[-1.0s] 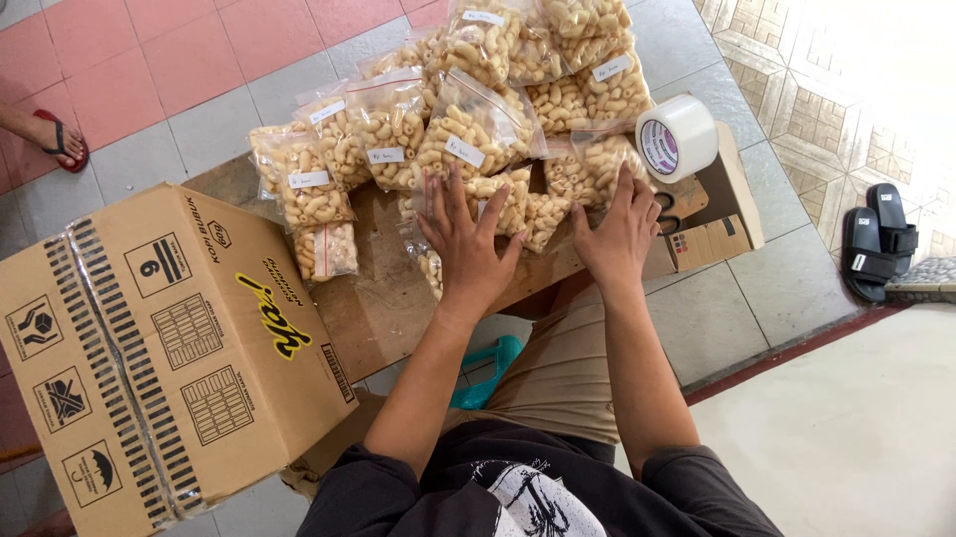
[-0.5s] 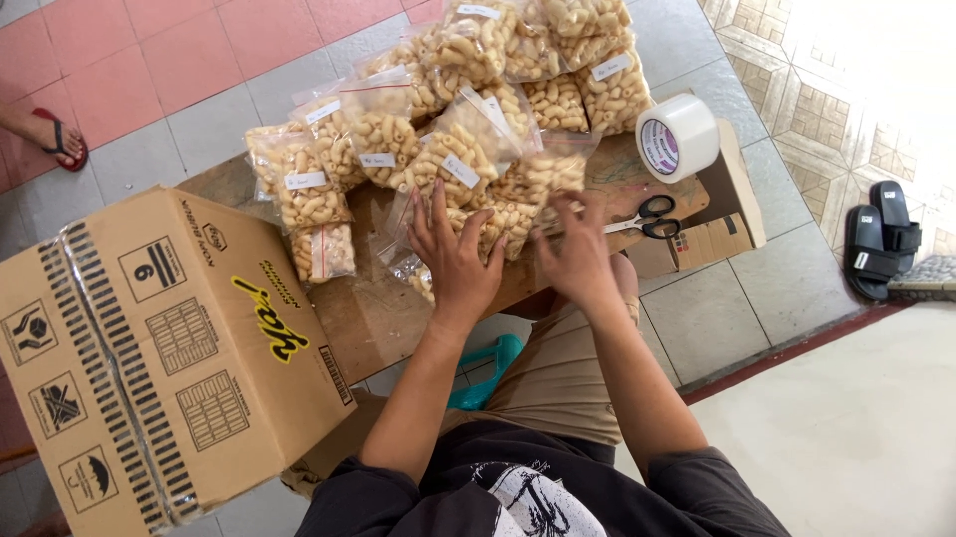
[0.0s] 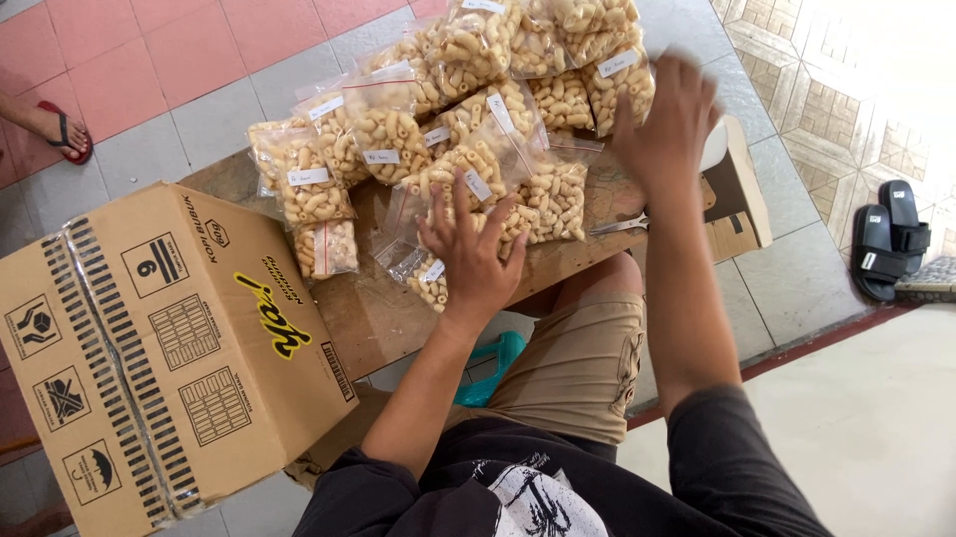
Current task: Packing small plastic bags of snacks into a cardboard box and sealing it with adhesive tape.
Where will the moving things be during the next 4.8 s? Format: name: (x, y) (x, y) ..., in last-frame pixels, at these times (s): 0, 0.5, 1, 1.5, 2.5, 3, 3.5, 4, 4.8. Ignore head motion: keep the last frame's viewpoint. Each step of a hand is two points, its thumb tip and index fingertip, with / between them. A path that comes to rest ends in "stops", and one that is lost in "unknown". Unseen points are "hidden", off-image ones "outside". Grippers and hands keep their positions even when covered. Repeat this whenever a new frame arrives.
roll of clear adhesive tape: (687, 138) (687, 138) (687, 138) (687, 138) (687, 138) (687, 138) (687, 138) (690, 137) (714, 105)
small plastic bag of snacks: (615, 87) (595, 87) (588, 90) (530, 164) (501, 206) (493, 202) (491, 210) stops
small plastic bag of snacks: hidden hidden hidden (611, 95) (606, 80) (599, 124) (587, 180) (580, 171) (574, 178)
small plastic bag of snacks: (462, 179) (432, 192) (432, 193) (434, 193) (413, 212) stops
left hand: (526, 230)/(516, 199) (494, 219)/(479, 191) (505, 220)/(488, 183) (487, 222)/(458, 182) (530, 230)/(547, 192) (528, 217)/(541, 189) (563, 213)/(581, 176) (623, 209)/(608, 192) (637, 164)/(639, 141)
right hand: (627, 100)/(646, 68) (569, 111)/(628, 53) (568, 120)/(608, 62) (519, 206)/(546, 149) (603, 136)/(590, 84) (587, 169)/(583, 114) (577, 242)/(584, 176) (696, 145)/(710, 148) (758, 105)/(746, 110)

